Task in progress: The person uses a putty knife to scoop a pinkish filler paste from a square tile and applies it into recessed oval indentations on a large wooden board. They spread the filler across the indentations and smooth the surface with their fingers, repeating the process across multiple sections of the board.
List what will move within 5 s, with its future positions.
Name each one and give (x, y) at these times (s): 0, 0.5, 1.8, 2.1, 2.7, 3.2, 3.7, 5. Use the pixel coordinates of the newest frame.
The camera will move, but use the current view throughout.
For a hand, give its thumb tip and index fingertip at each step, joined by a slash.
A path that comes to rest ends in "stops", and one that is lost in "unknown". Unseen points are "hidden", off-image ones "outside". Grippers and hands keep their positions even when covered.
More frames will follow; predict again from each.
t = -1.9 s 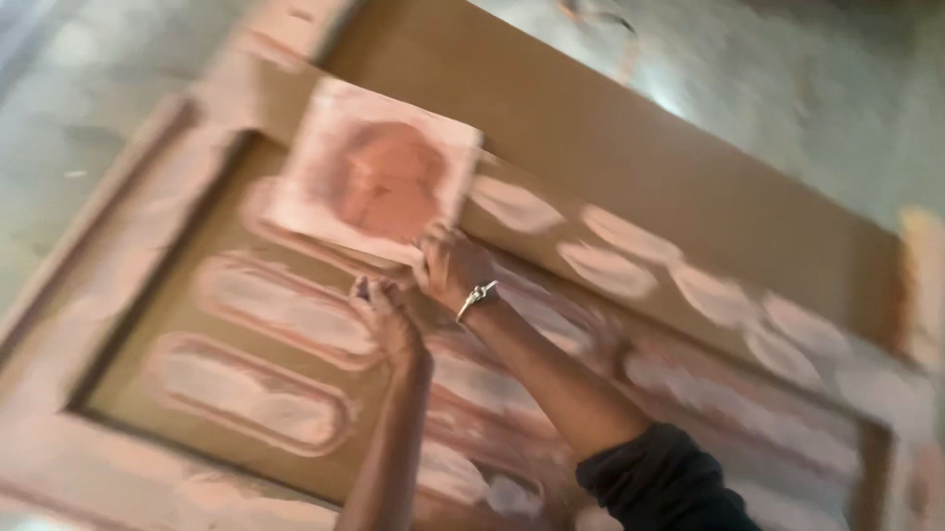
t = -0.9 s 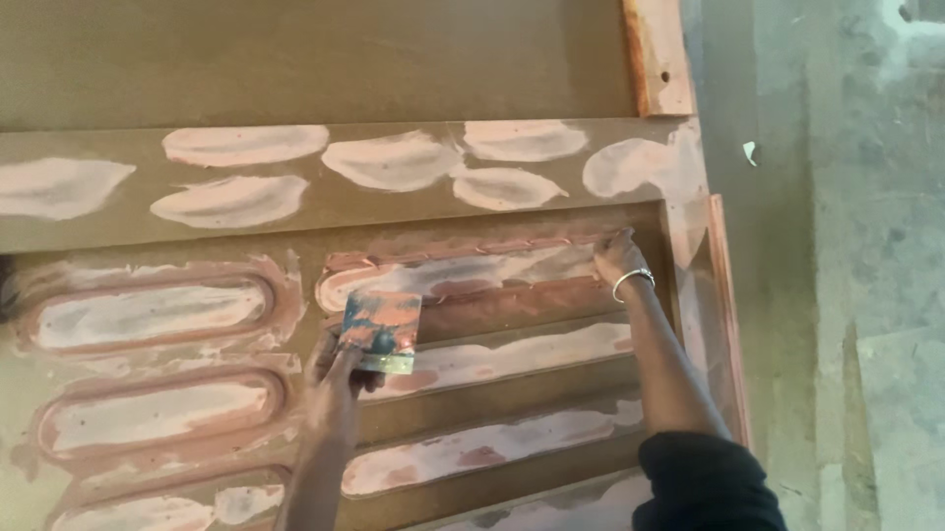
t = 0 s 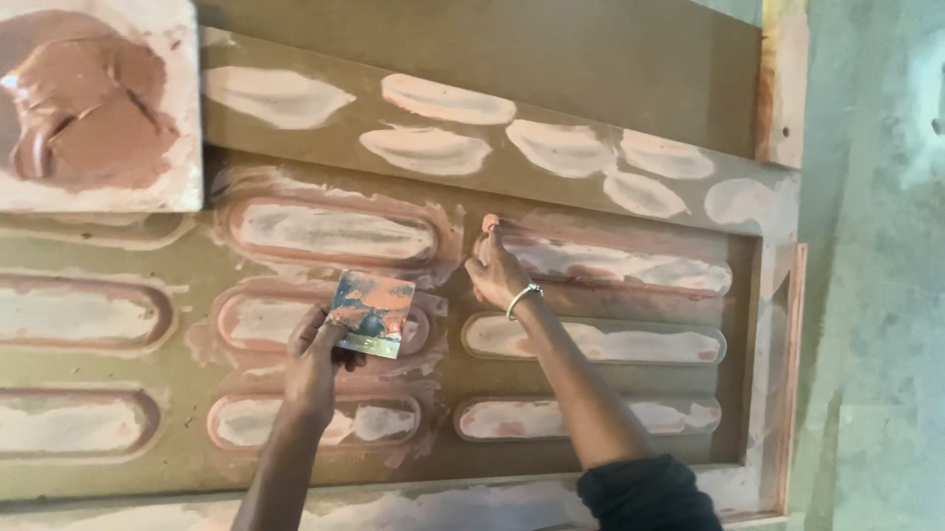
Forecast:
metal putty knife: (371, 313) (365, 339) outside outside outside (546, 501) (466, 391) (721, 420)
left hand: (345, 318)/(357, 311) (335, 346)/(346, 331) outside outside outside (518, 500)/(538, 451) (430, 382)/(444, 351) (708, 406)/(708, 387)
right hand: (474, 263)/(499, 218) (507, 297)/(476, 276) outside outside outside (644, 489)/(614, 456) (445, 246)/(430, 235) (786, 368)/(758, 349)

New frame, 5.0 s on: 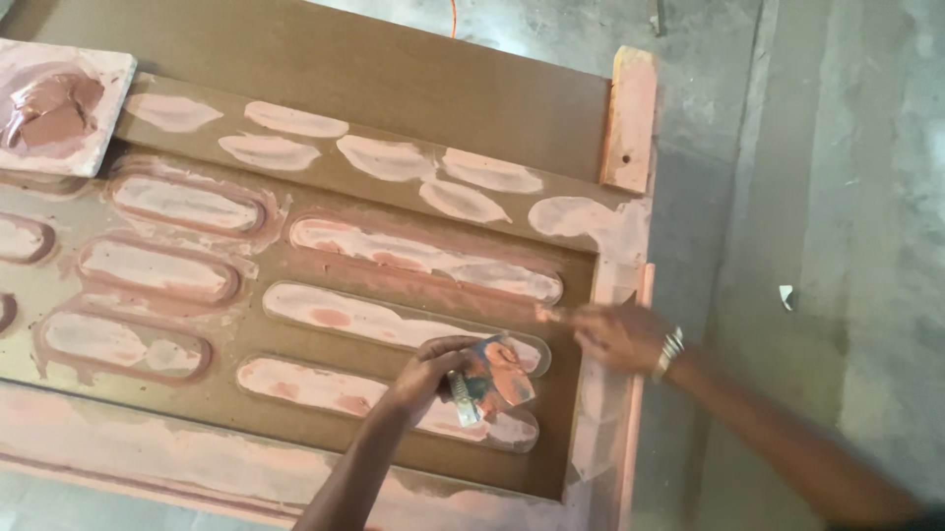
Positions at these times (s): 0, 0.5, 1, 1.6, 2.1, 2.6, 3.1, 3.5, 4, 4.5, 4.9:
metal putty knife: (490, 381) (530, 443) (527, 435) (517, 366) (481, 362) (448, 369) (526, 416) (541, 410) (501, 368) (500, 390) (535, 429)
left hand: (467, 358)/(486, 348) (516, 421)/(550, 406) (509, 403)/(534, 395) (491, 347)/(507, 336) (461, 342)/(474, 334) (433, 338)/(456, 338) (517, 384)/(547, 382) (520, 377)/(544, 372) (479, 350)/(491, 339) (481, 361)/(496, 352) (510, 395)/(538, 382)
right hand: (586, 344)/(554, 321) (634, 481)/(589, 440) (598, 459)/(557, 425) (574, 280)/(555, 268) (537, 324)/(548, 300) (487, 356)/(485, 309) (580, 441)/(572, 382) (599, 435)/(576, 396) (565, 308)/(563, 283) (549, 359)/(540, 318) (615, 420)/(578, 379)

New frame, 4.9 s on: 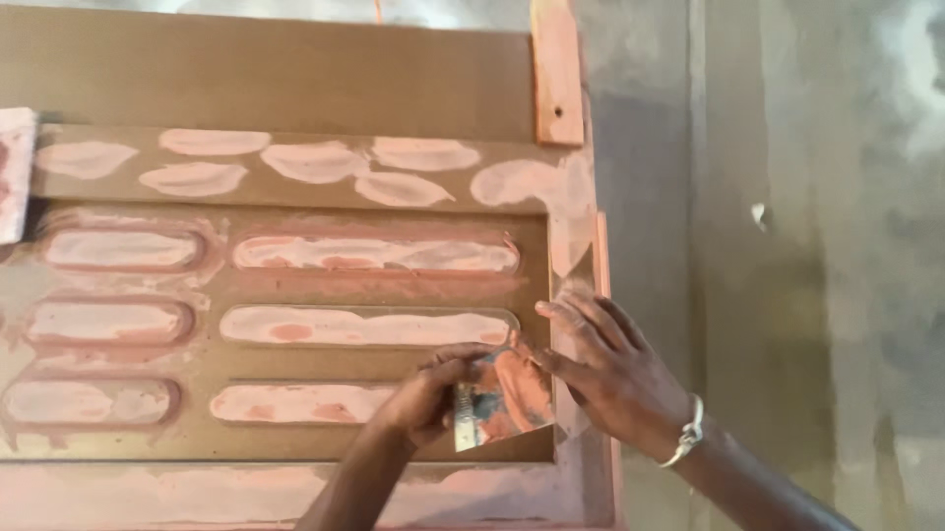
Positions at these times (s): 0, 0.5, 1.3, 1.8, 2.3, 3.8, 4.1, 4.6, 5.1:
metal putty knife: (503, 397) (449, 416) (290, 353) (195, 312) (182, 302) (389, 361) (311, 353) (192, 364) (251, 356)
left hand: (473, 369)/(501, 350) (401, 395)/(438, 375) (261, 332)/(291, 312) (171, 294)/(194, 269) (154, 297)/(178, 281) (353, 348)/(372, 332) (285, 342)/(313, 318) (168, 357)/(197, 336) (224, 348)/(246, 329)
right hand: (577, 375)/(530, 341) (497, 416)/(443, 355) (330, 323)/(295, 292) (212, 316)/(179, 258) (253, 231)/(265, 190) (472, 308)/(447, 292) (383, 335)/(357, 313) (308, 265)/(296, 235) (441, 287)/(422, 254)

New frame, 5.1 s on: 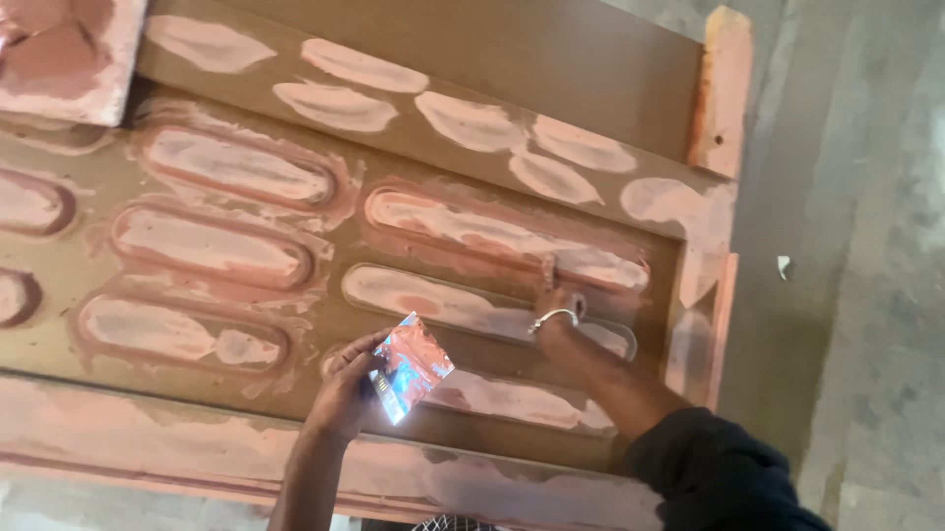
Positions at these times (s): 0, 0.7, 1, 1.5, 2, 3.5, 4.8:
metal putty knife: (409, 367) (592, 426) (569, 400) (539, 381) (601, 403) (578, 452) (232, 265)
left hand: (382, 355)/(400, 334) (578, 405)/(596, 391) (548, 374)/(562, 361) (520, 359)/(537, 349) (586, 377)/(596, 366) (560, 429)/(570, 408) (203, 226)/(233, 220)
right hand: (560, 309)/(541, 269) (679, 454)/(651, 416) (612, 302)/(606, 260) (651, 326)/(669, 281) (676, 404)/(665, 346) (647, 343)/(657, 304) (277, 264)/(295, 217)

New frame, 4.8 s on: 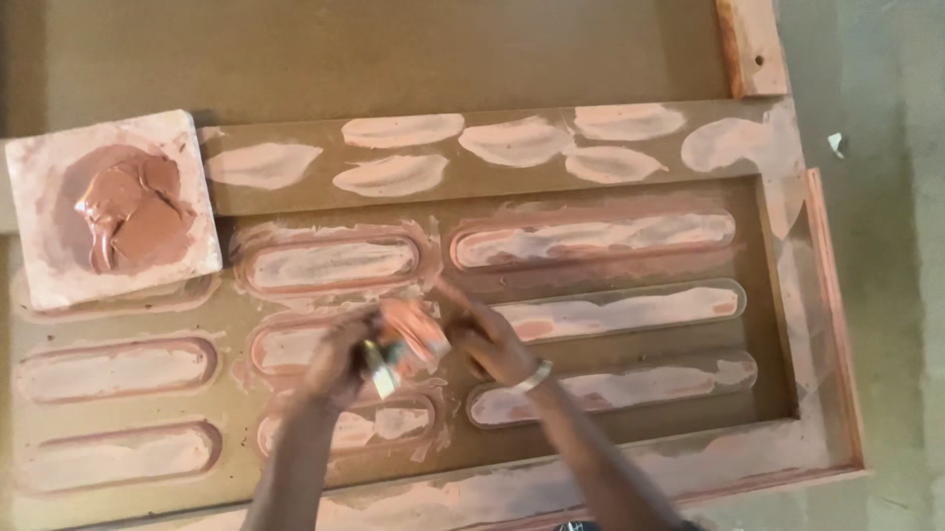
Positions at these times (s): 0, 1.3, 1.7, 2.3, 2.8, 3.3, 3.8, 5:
metal putty knife: (405, 345) (424, 357) (481, 375) (461, 339) (464, 366) outside outside outside
left hand: (370, 323)/(386, 306) (392, 349)/(403, 326) (458, 356)/(476, 337) (426, 328)/(439, 311) (430, 349)/(445, 327) outside/(540, 520) outside outside
right hand: (453, 334)/(445, 286) (551, 309)/(520, 270) (552, 382)/(523, 357) (518, 252)/(532, 226) (504, 339)/(471, 324) outside outside outside

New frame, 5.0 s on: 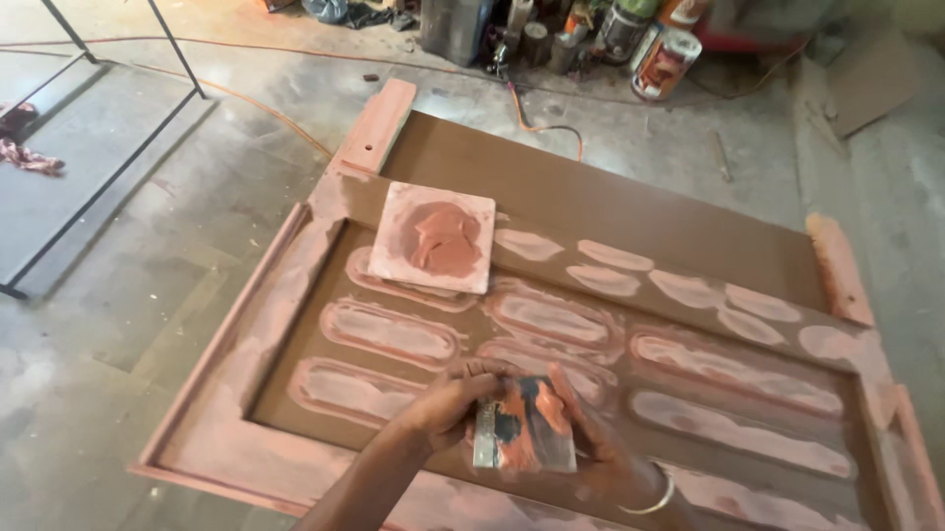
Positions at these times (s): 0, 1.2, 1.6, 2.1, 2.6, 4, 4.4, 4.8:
metal putty knife: (523, 425) (446, 242) (454, 233) (440, 254) (449, 229) (747, 470) (814, 523) (815, 519)
square tile with pink filler: (433, 239) (442, 226) (447, 225) (439, 219) (440, 215) (514, 254) hidden hidden
left hand: (499, 383)/(521, 376) (413, 284)/(416, 272) (418, 292)/(419, 268) (414, 288)/(418, 268) (415, 290)/(417, 270) (679, 441)/(690, 411) outside outside
right hand: (554, 463)/(550, 389) (442, 253)/(448, 254) (450, 241)/(452, 241) (442, 255)/(442, 250) (437, 243)/(442, 247) (758, 481)/(751, 459) outside/(814, 509) (825, 530)/(818, 506)

